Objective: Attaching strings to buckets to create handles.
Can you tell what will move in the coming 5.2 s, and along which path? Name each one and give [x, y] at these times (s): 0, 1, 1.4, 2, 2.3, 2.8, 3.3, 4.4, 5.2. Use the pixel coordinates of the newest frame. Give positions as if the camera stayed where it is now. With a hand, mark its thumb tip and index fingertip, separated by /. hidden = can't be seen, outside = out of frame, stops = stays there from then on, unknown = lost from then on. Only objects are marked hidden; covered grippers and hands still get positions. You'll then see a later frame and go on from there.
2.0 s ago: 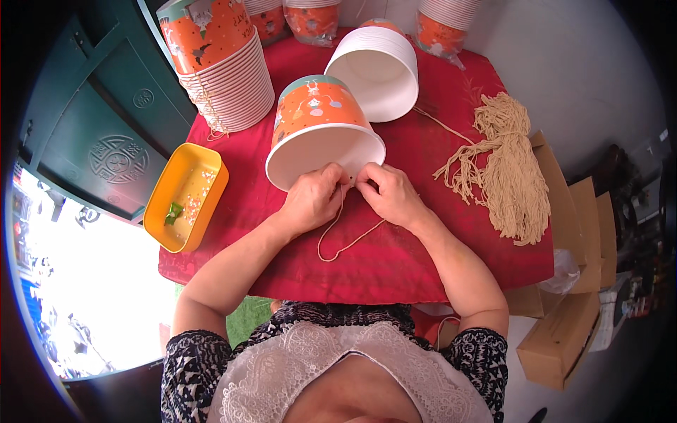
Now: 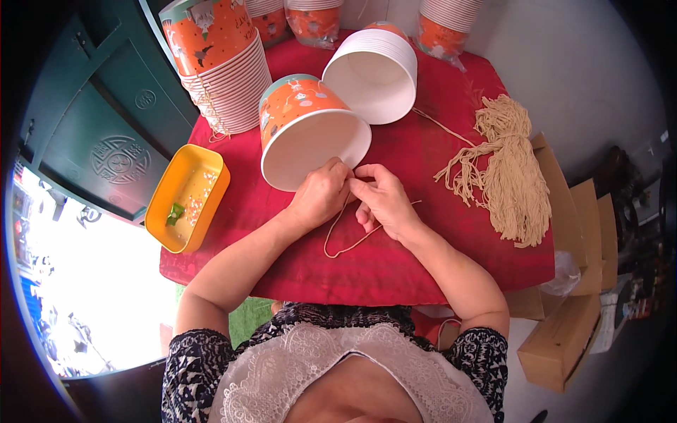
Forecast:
piece of beige string: [336, 255] [366, 230] stops

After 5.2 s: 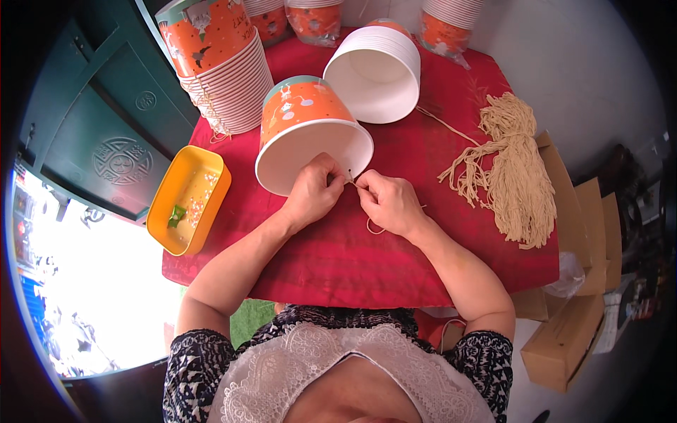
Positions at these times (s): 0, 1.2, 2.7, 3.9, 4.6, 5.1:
orange printed paper bucket: [312, 133] [320, 129] [322, 153] [324, 163] stops
piece of beige string: [372, 232] [375, 229] [423, 210] [397, 191] [381, 174] [379, 176]
left hand: [339, 178]/[338, 179] [348, 186]/[345, 185] [263, 133]/[265, 125] [380, 183]/[383, 180] [339, 165]/[336, 172] [340, 170]/[336, 177]
right hand: [363, 189]/[365, 187] [370, 161]/[381, 171] [487, 256]/[458, 271] [407, 191]/[404, 196] [379, 218]/[393, 235] [372, 220]/[386, 229]

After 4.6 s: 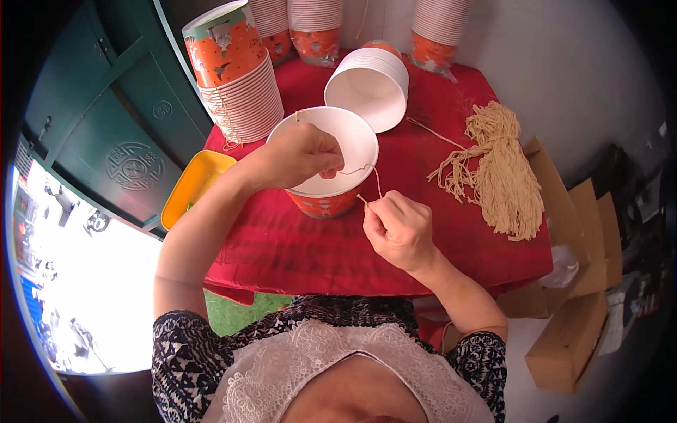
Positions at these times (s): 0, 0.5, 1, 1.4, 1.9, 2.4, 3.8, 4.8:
orange printed paper bucket: [326, 164] [326, 164] [326, 164] [326, 164] [322, 160] [322, 159] [330, 144] [325, 148]
piece of beige string: [372, 168] [370, 170] [369, 171] [369, 171] [365, 170] [346, 181] [330, 147] [318, 155]
left hand: [337, 161]/[335, 169] [338, 165]/[335, 173] [337, 167]/[336, 175] [337, 174]/[345, 174] [344, 188]/[348, 189] [333, 181]/[333, 182] [340, 195]/[339, 192] [346, 189]/[343, 193]
right hand: [372, 207]/[384, 220] [366, 209]/[378, 215] [363, 201]/[372, 214] [362, 197]/[369, 211] [356, 195]/[362, 199] [367, 186]/[369, 173] [360, 194]/[359, 189] [360, 194]/[360, 187]

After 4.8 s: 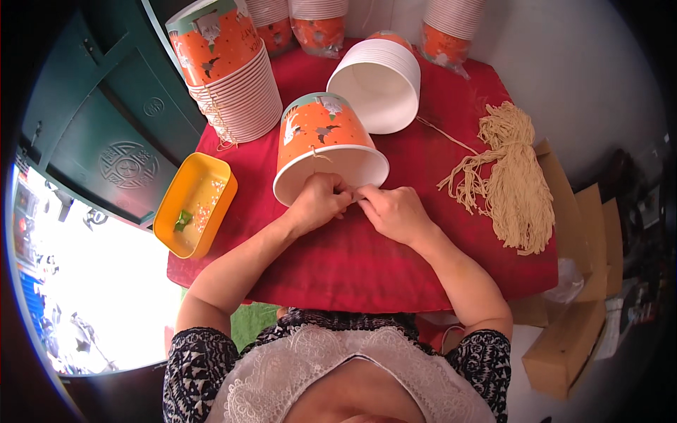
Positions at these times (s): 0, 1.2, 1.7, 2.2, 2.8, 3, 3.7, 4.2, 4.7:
piece of beige string: [320, 158] [322, 213] [323, 211] [329, 220] [333, 223] stops

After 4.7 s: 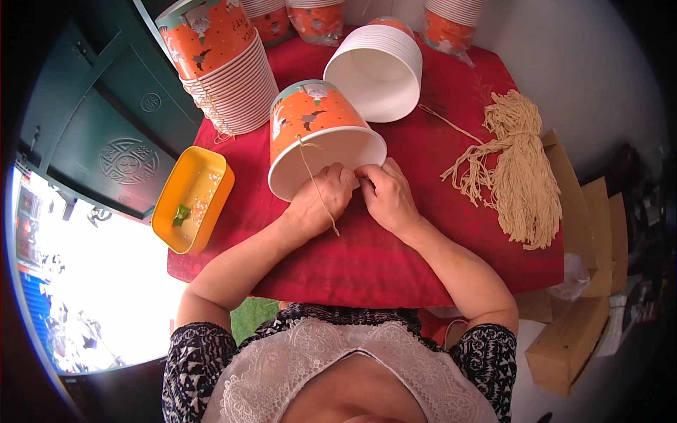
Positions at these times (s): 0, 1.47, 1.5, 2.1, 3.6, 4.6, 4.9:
piece of beige string: [331, 217] [331, 231] [331, 232] [321, 227] [337, 217] stops
right hand: [366, 180]/[361, 173] [366, 190]/[368, 187] [367, 191]/[367, 187] [368, 185]/[365, 178] [366, 182]/[364, 184] [369, 184]/[371, 171] [372, 184]/[375, 174]

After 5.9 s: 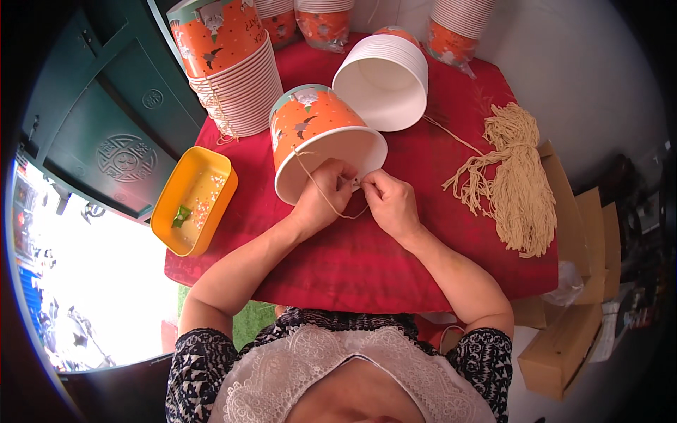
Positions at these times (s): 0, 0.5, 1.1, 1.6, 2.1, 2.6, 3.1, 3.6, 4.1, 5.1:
orange printed paper bucket: [326, 142] [327, 140] [325, 142] [328, 139] [329, 139] [321, 140] [322, 140] [321, 139] [326, 137] [346, 124]
piece of beige string: [340, 215] [342, 212] [343, 208] [339, 210] [342, 205] [335, 194] [335, 194] [337, 191] [339, 191] [357, 224]
left hand: [349, 184]/[352, 176] [352, 189]/[350, 185] [351, 188]/[350, 187] [351, 188]/[352, 184] [352, 192]/[351, 189] [345, 187]/[346, 188] [345, 188]/[344, 189] [346, 184]/[341, 185] [349, 185]/[345, 185] [289, 131]/[319, 124]
right hand: [366, 182]/[369, 183] [366, 183]/[371, 181] [366, 189]/[370, 194] [364, 187]/[364, 186] [363, 187]/[363, 185] [365, 191]/[365, 187] [374, 194]/[370, 189] [374, 194]/[368, 192] [371, 186]/[375, 187] [397, 153]/[392, 164]

